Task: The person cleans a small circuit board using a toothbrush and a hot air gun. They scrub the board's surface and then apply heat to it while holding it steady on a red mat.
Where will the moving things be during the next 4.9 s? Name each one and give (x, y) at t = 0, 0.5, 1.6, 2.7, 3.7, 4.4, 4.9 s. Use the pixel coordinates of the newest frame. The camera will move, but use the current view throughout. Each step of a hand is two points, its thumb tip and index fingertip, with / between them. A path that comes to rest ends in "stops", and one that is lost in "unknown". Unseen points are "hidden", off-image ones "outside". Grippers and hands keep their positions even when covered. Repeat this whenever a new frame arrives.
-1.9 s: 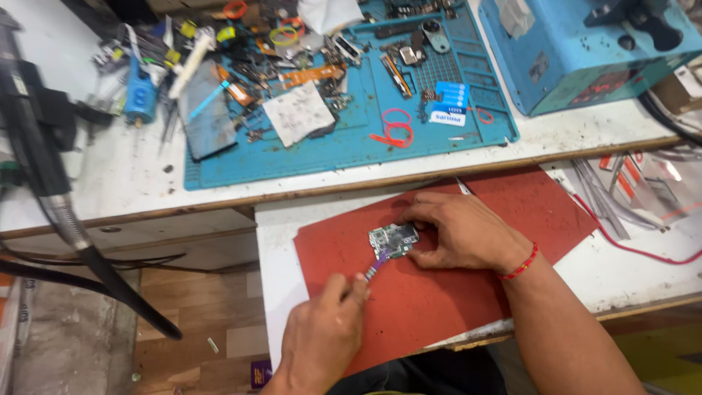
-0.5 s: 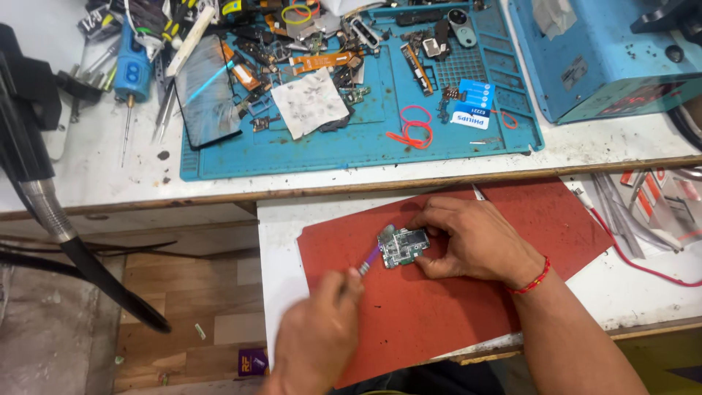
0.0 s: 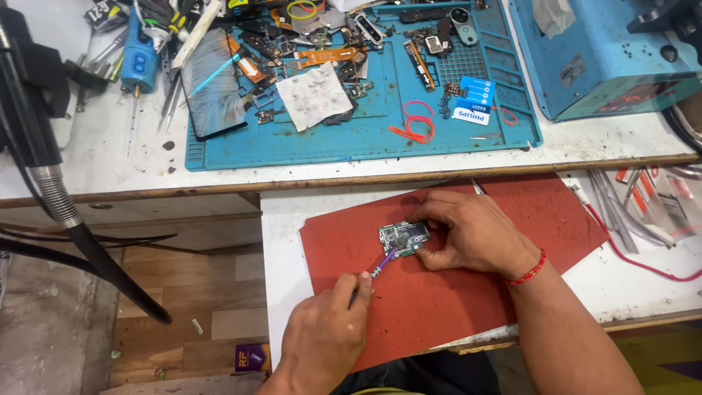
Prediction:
purple and teal toothbrush: (373, 274) (356, 263) (363, 253) (358, 251) (376, 268) stops
left hand: (359, 291)/(356, 274) (354, 290)/(354, 273) (354, 284)/(360, 263) (353, 278)/(355, 264) (367, 288)/(364, 269) (357, 279)/(354, 265) (355, 288)/(356, 269)
right hand: (423, 251)/(415, 223) (423, 252)/(413, 222) (423, 244)/(415, 212) (423, 244)/(415, 211) (423, 248)/(414, 216) (418, 244)/(402, 212) (421, 244)/(404, 212)

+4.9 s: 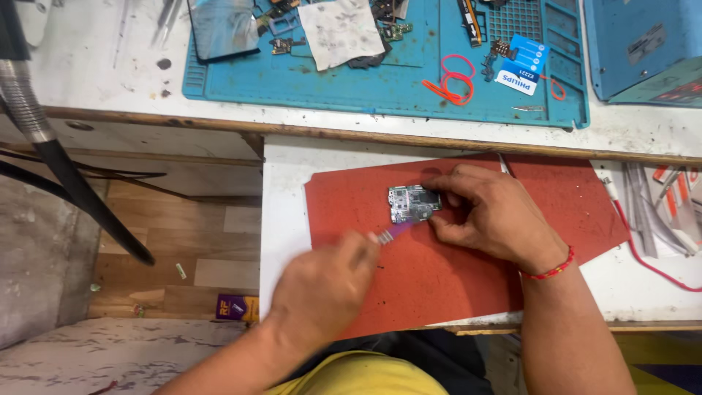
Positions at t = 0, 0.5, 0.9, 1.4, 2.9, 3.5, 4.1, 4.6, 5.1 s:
purple and teal toothbrush: (383, 238) (370, 232) (412, 247) (454, 228) (444, 215) (429, 242) (425, 227) (443, 234) (437, 230)
left hand: (362, 256)/(365, 236) (353, 250)/(358, 230) (400, 259)/(418, 265) (396, 236)/(393, 182) (401, 226)/(390, 173) (401, 231)/(388, 189) (397, 230)/(388, 188) (398, 232)/(389, 192) (398, 234)/(390, 194)
right hand: (437, 220)/(425, 183) (440, 222)/(427, 185) (412, 265)/(397, 244) (464, 255)/(452, 206) (450, 259)/(426, 202) (454, 281)/(433, 224) (448, 261)/(428, 208) (460, 274)/(444, 218) (459, 277)/(433, 215)

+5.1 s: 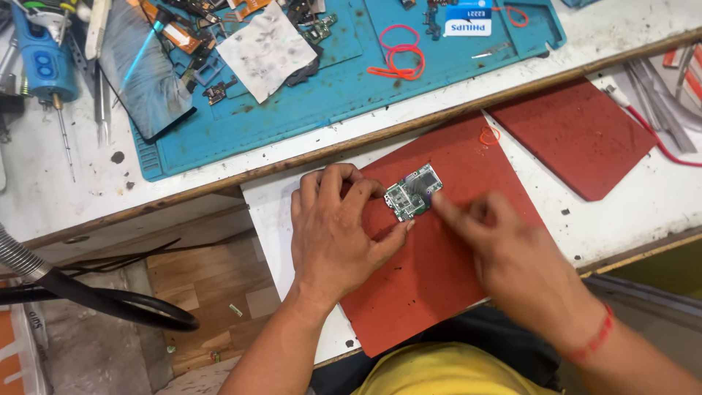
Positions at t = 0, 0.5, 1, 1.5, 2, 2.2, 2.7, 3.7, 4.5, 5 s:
purple and teal toothbrush: (443, 207) (430, 215) (423, 214) (445, 189) (433, 231) (411, 217) (435, 218) (437, 217) (435, 206) (496, 187)
left hand: (405, 228)/(381, 194) (405, 232)/(379, 193) (404, 229)/(380, 193) (406, 230)/(380, 194) (407, 225)/(378, 185) (406, 227)/(379, 183) (405, 223)/(376, 183) (405, 223)/(385, 185) (407, 219)/(383, 186) (386, 239)/(349, 202)
right hand: (482, 245)/(434, 194) (466, 247)/(429, 199) (467, 237)/(425, 193) (478, 228)/(438, 184) (485, 254)/(435, 203) (467, 244)/(416, 197) (489, 237)/(439, 194) (472, 246)/(430, 196) (486, 230)/(442, 183) (513, 190)/(520, 169)

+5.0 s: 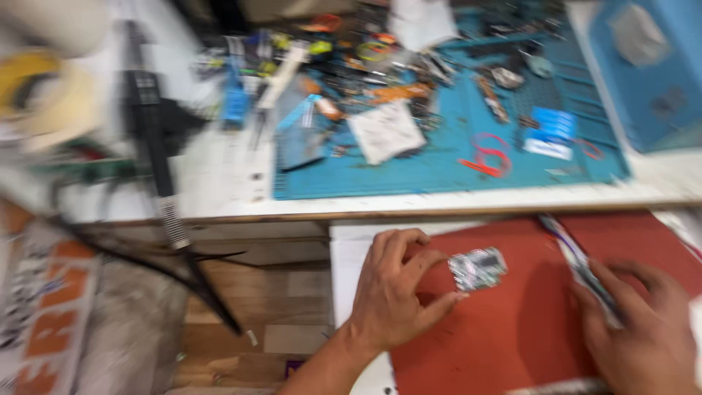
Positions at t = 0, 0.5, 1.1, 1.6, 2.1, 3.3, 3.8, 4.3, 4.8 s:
purple and teal toothbrush: (581, 269) (610, 280) (610, 280) (610, 280) hidden hidden hidden hidden hidden
black hot air gun with hose: (148, 121) (150, 119) (456, 308) (425, 302) (409, 279) (431, 269) (430, 284) (418, 282) (417, 273)
left hand: (457, 293)/(432, 251) (189, 168)/(176, 161) (402, 308)/(398, 280) (462, 287)/(471, 261) (431, 262)/(441, 251) (449, 257)/(447, 238) (443, 265)/(443, 246) (451, 265)/(450, 245) (450, 264)/(446, 243)
right hand: (578, 290)/(588, 271) (556, 285)/(566, 270) (495, 301)/(502, 256) (454, 309)/(463, 266) (514, 289)/(492, 235) (522, 254)/(498, 228) (523, 258)/(499, 227) (518, 256)/(497, 229) (514, 254)/(500, 226)

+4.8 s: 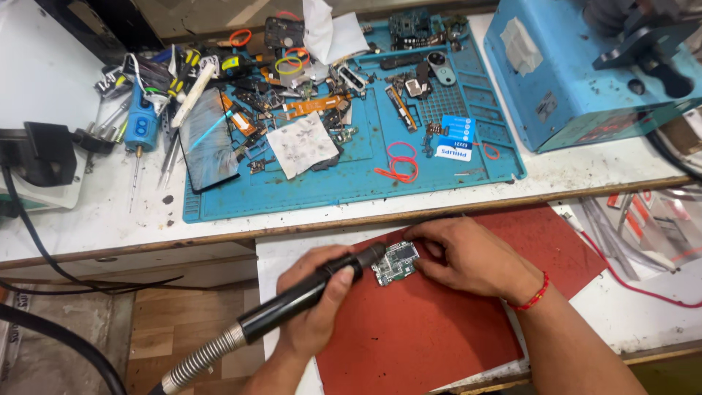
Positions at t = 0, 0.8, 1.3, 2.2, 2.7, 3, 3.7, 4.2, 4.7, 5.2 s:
black hot air gun with hose: (307, 293) (311, 293) (325, 299) (321, 303) (310, 299) (303, 288) (299, 294) (299, 290) (299, 287) (321, 305)

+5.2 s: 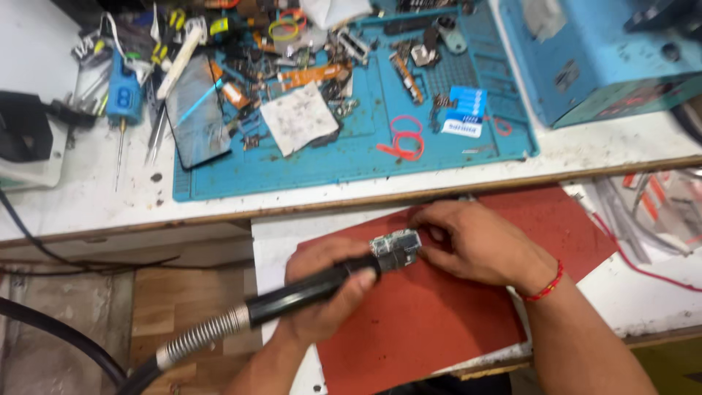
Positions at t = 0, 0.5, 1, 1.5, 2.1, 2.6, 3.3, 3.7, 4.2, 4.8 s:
black hot air gun with hose: (321, 286) (318, 296) (300, 280) (291, 277) (317, 285) (297, 277) (298, 273) (304, 278) (295, 265) (314, 291)
left hand: (364, 268)/(359, 246) (360, 275)/(356, 255) (347, 254)/(344, 234) (341, 255)/(338, 235) (356, 267)/(356, 243) (347, 253)/(342, 231) (353, 258)/(347, 239) (352, 266)/(349, 244) (350, 253)/(344, 235) (354, 268)/(347, 252)

